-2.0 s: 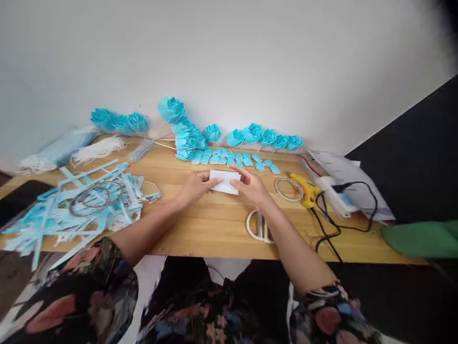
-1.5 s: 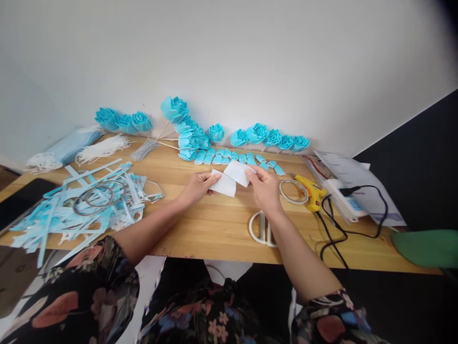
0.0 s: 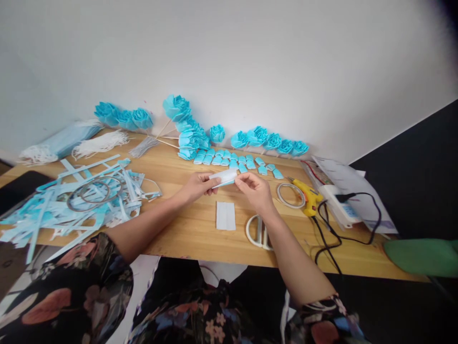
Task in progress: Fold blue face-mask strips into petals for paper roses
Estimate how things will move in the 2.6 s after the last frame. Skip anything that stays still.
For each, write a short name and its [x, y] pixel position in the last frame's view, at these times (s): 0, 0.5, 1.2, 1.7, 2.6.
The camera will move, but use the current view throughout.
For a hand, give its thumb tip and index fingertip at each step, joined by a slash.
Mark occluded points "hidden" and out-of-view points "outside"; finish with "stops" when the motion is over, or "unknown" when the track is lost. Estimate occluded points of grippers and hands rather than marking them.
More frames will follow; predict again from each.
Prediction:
right hand: [235, 180]/[235, 183] [235, 180]/[235, 178] [227, 189]/[229, 170] [227, 187]/[230, 167] [224, 193]/[227, 165]

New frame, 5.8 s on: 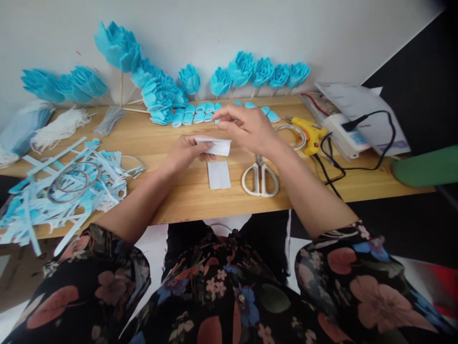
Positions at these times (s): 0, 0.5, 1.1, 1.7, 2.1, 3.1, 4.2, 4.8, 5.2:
blue and white mask piece (petal): [215, 146] [210, 134] [215, 138] [217, 137] [223, 131] [221, 141] [222, 140] [212, 132] [214, 131]
left hand: [217, 142]/[216, 145] [212, 133]/[217, 130] [220, 141]/[219, 135] [214, 140]/[208, 117] [218, 134]/[221, 140] [222, 141]/[217, 155] [224, 143]/[219, 153] [213, 130]/[210, 142] [217, 133]/[212, 147]
right hand: [220, 124]/[214, 121] [227, 143]/[221, 132] [226, 138]/[227, 137] [224, 149]/[219, 122] [223, 147]/[222, 117] [225, 144]/[221, 122] [220, 151]/[219, 120] [224, 149]/[211, 132] [222, 147]/[219, 148]

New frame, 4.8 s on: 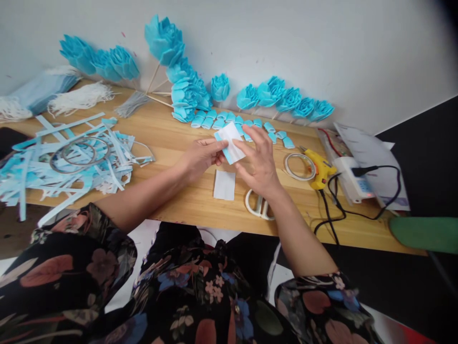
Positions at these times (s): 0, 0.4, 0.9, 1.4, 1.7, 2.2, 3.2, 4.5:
blue and white mask piece (petal): [231, 142] [233, 142] [233, 143] [235, 145] [239, 147] [242, 153] [236, 161] [244, 152]
left hand: [232, 140]/[226, 151] [235, 145]/[226, 157] [235, 148]/[229, 160] [239, 156]/[228, 163] [236, 154]/[228, 160] [238, 153]/[233, 160] [240, 152]/[232, 161] [239, 156]/[232, 162]
right hand: [237, 162]/[231, 143] [235, 159]/[232, 159] [241, 153]/[242, 153] [241, 154]/[242, 137] [237, 157]/[236, 147] [238, 157]/[237, 149] [244, 159]/[239, 158] [242, 153]/[246, 159]

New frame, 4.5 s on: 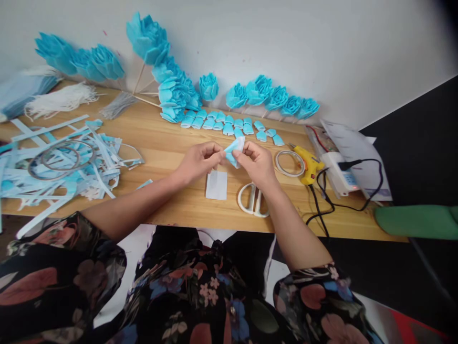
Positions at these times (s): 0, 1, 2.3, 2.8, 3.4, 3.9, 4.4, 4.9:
blue and white mask piece (petal): [234, 151] [231, 147] [228, 153] [227, 149] [226, 149] [227, 150] [229, 163] [228, 160]
left hand: [229, 155]/[223, 161] [226, 153]/[220, 162] [232, 157]/[221, 166] [229, 153]/[217, 162] [227, 156]/[217, 166] [229, 157]/[218, 164] [231, 168]/[219, 171] [235, 161]/[223, 167]
right hand: [232, 152]/[236, 157] [227, 157]/[227, 152] [231, 153]/[232, 158] [230, 157]/[227, 153] [231, 155]/[232, 153] [229, 157]/[224, 147] [230, 157]/[229, 157] [236, 155]/[225, 157]

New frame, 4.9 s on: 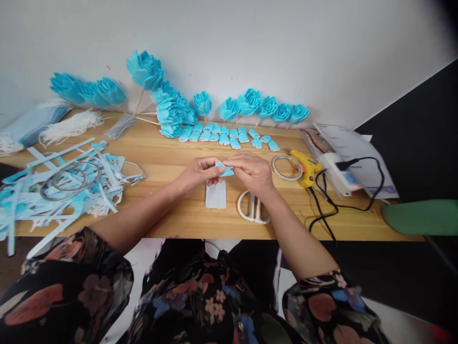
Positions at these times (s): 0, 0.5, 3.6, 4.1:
blue and white mask piece (petal): [224, 169] [223, 166] [217, 156] [215, 154]
left hand: [230, 170]/[219, 176] [227, 167]/[218, 172] [216, 157]/[213, 163] [215, 157]/[213, 161]
right hand: [231, 165]/[220, 167] [231, 161]/[226, 145] [238, 238]/[239, 231] [240, 279]/[236, 291]

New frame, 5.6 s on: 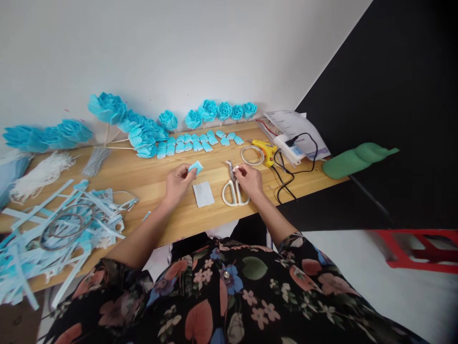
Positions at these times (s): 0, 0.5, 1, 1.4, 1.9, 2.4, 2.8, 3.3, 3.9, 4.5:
blue and white mask piece (petal): [195, 168] [200, 173] [203, 180] [202, 179] [197, 174] [203, 177] [204, 169] [202, 174] stops
left hand: [196, 169]/[194, 175] [203, 172]/[199, 178] [205, 180]/[201, 184] [206, 178]/[201, 183] [202, 173]/[200, 177] [204, 173]/[200, 182] [203, 175]/[200, 179] [202, 174]/[199, 178] [199, 168]/[197, 177] [198, 169]/[196, 177]
right hand: [236, 170]/[234, 171] [231, 168]/[227, 168] [210, 175]/[204, 175] [209, 177]/[203, 176] [207, 180]/[198, 176] [206, 176]/[200, 162] [207, 172]/[203, 160] [211, 173]/[206, 161] [237, 172]/[234, 172] [233, 168]/[232, 169]

